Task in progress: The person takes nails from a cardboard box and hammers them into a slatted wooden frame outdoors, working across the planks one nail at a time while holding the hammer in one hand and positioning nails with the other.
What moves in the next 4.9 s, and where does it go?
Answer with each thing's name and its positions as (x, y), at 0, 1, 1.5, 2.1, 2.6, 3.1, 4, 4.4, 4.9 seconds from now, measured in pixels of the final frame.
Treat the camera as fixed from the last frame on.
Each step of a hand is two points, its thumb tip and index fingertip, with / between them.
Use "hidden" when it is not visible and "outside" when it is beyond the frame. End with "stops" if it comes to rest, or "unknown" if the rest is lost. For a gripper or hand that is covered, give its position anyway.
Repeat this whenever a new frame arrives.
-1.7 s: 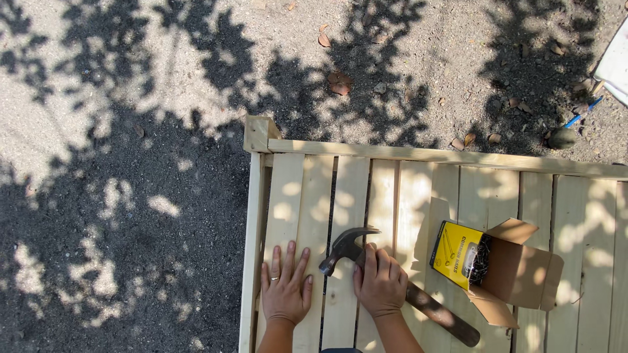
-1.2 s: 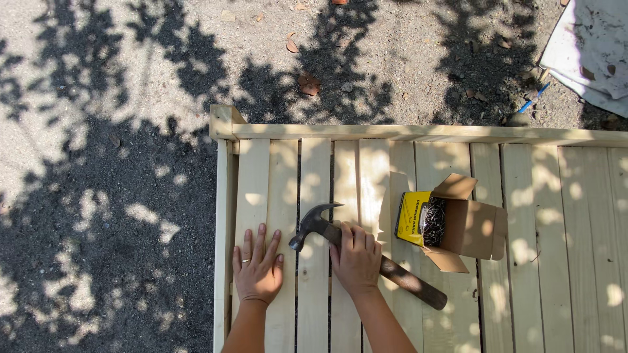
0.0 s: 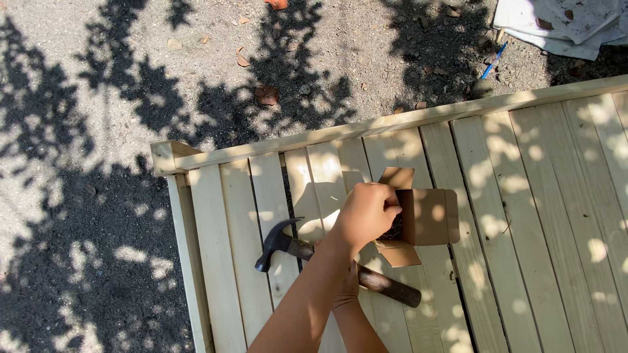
claw hammer with wooden handle: (336, 265) (360, 294) (363, 282) (361, 270) outside outside outside outside outside
yellow cardboard box of nails: (407, 218) (406, 255) (405, 234) (412, 262) (408, 319) outside outside stops
left hand: (394, 209)/(392, 204) (378, 300)/(389, 287) (377, 275)/(391, 264) (378, 292)/(381, 289) outside outside outside outside outside
right hand: (319, 270)/(325, 255) (350, 296)/(362, 280) (350, 279)/(363, 263) (345, 263)/(360, 248) outside/(366, 341) outside outside outside outside

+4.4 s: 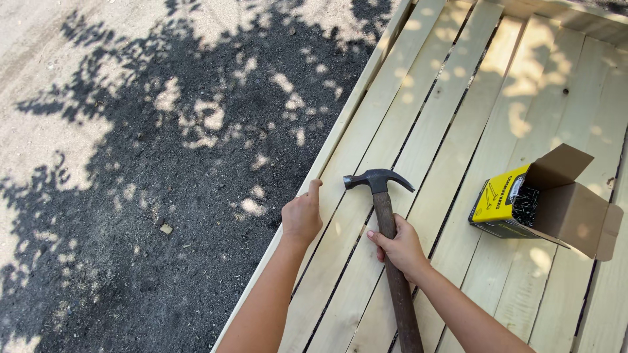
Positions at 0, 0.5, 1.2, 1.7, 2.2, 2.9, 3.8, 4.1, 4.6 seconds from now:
claw hammer with wooden handle: (391, 250) (392, 253) (391, 253) (390, 254) (391, 254) (391, 257) (394, 253) (392, 252) (374, 255)
left hand: (315, 207)/(317, 184) (319, 202)/(322, 179) (312, 201)/(310, 201) (314, 203)/(311, 205) (313, 206)/(311, 206) (316, 208)/(314, 208) stops
right hand: (368, 231)/(377, 227) (367, 232)/(376, 227) (366, 232)/(375, 226) (365, 233)/(375, 228) (366, 235)/(375, 227) (369, 233)/(375, 233) (370, 235)/(376, 227) (365, 236)/(372, 229) (352, 243)/(365, 241)

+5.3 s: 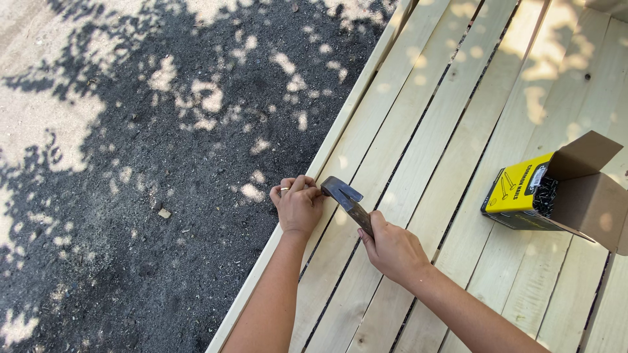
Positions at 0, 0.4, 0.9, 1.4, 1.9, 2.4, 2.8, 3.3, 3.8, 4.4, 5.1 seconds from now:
claw hammer with wooden handle: (385, 242) (388, 235) (381, 235) (385, 234) (475, 259) (516, 307) (525, 313) (535, 315) (531, 303) (496, 282) (438, 258)
small metal nail: hidden hidden hidden hidden hidden hidden hidden hidden hidden (361, 193) (346, 208)
left hand: (323, 195)/(321, 194) (317, 201)/(300, 162) (319, 200)/(309, 172) (319, 198)/(309, 170) (327, 197)/(324, 191) (366, 189)/(365, 169) (533, 195)/(543, 197) (525, 197)/(525, 202) (544, 197)/(541, 193) (363, 191)/(361, 184) (344, 206)/(342, 204)
right hand: (360, 229)/(374, 229) (361, 222)/(376, 220) (358, 226)/(371, 227) (361, 222)/(375, 220) (450, 250)/(465, 258) (483, 283)/(504, 284) (498, 290)/(512, 291) (505, 293)/(519, 291) (504, 289)/(517, 283) (460, 260)/(476, 264) (409, 239)/(420, 239)

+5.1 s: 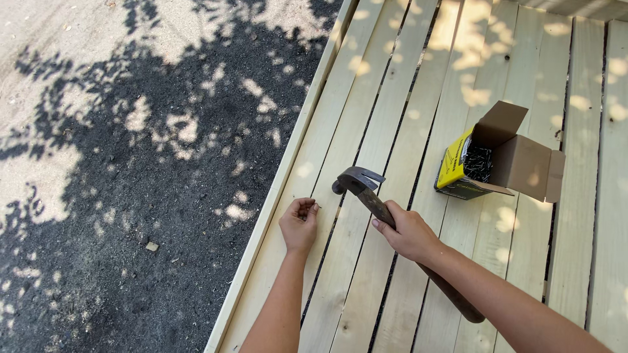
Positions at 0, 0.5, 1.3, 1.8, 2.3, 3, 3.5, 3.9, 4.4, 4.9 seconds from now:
claw hammer with wooden handle: (402, 235) (400, 231) (398, 230) (387, 241) (391, 238) (389, 241) (386, 244) (429, 247) (500, 283) (527, 260)
left hand: (316, 204)/(314, 202) (317, 205)/(314, 203) (322, 210)/(308, 196) (323, 209)/(305, 198) (323, 208)/(305, 199) (311, 210)/(299, 198) (309, 210)/(298, 197) (310, 205)/(303, 196) (456, 147)/(463, 145) (464, 177)/(463, 167)
right hand: (374, 222)/(385, 221) (371, 223)/(383, 221) (368, 224)/(381, 222) (360, 235)/(372, 231) (365, 232)/(375, 224) (361, 234)/(372, 229) (360, 235)/(373, 230) (398, 231)/(410, 233) (472, 265)/(480, 268) (511, 237)/(511, 239)

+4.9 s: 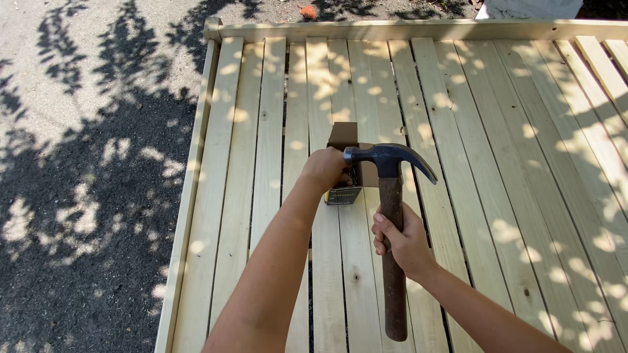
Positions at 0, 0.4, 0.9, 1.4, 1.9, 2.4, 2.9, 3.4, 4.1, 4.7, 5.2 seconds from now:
claw hammer with wooden handle: (392, 230) (384, 241) (375, 231) (344, 235) (333, 251) (334, 258) (342, 258) (335, 257) (333, 271) stops
small metal nail: hidden hidden (326, 163) (253, 210) (262, 245) (266, 247) stops
left hand: (345, 179)/(342, 171) (343, 167)/(342, 172) (322, 160)/(322, 160) (250, 211)/(250, 206) (260, 246)/(260, 244) (262, 248)/(262, 247) (266, 251)/(251, 241) (269, 252)/(251, 241) (268, 253)/(250, 241) (240, 257)/(234, 251) (238, 257)/(236, 251)
right hand: (376, 217)/(379, 218) (366, 229)/(372, 222) (356, 217)/(363, 210) (324, 233)/(329, 223) (311, 251)/(314, 242) (312, 258)/(312, 251) (318, 257)/(319, 248) (309, 256)/(318, 251) (307, 270)/(318, 262) (310, 266)/(318, 255) (303, 265)/(314, 257)

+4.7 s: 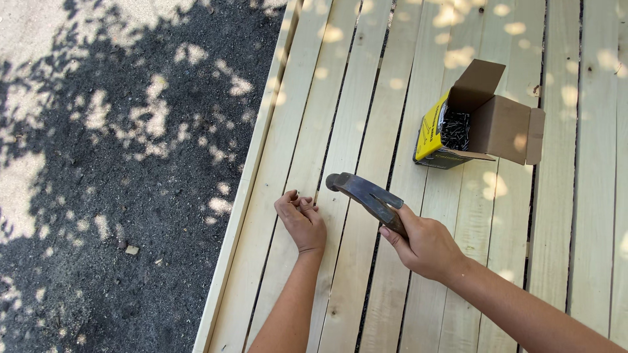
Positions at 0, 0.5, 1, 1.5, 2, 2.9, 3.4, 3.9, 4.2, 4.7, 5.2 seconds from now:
claw hammer with wooden handle: (412, 240) (408, 240) (439, 231) (454, 242) (450, 238) (507, 280) (497, 285) (499, 274) (502, 266) (497, 265) (497, 265)
small metal nail: hidden hidden hidden hidden hidden hidden hidden (401, 142) (358, 200) (358, 208) (358, 209)
left hand: (303, 200)/(298, 192) (300, 200)/(300, 193) (336, 197)/(332, 197) (334, 197)/(329, 198) (334, 181)/(329, 177) (435, 138)/(448, 133) (439, 125)/(441, 125) (398, 149)/(398, 133) (357, 200)/(358, 196) (354, 206)/(355, 205) (355, 207)/(355, 206)
right hand: (383, 232)/(393, 222) (376, 229)/(389, 224) (411, 217)/(426, 218) (428, 229)/(444, 227) (420, 227)/(435, 227) (474, 261)/(490, 264) (467, 267)/(482, 263) (470, 258)/(485, 260) (472, 251)/(487, 253) (467, 247)/(483, 247) (466, 248)/(480, 250)

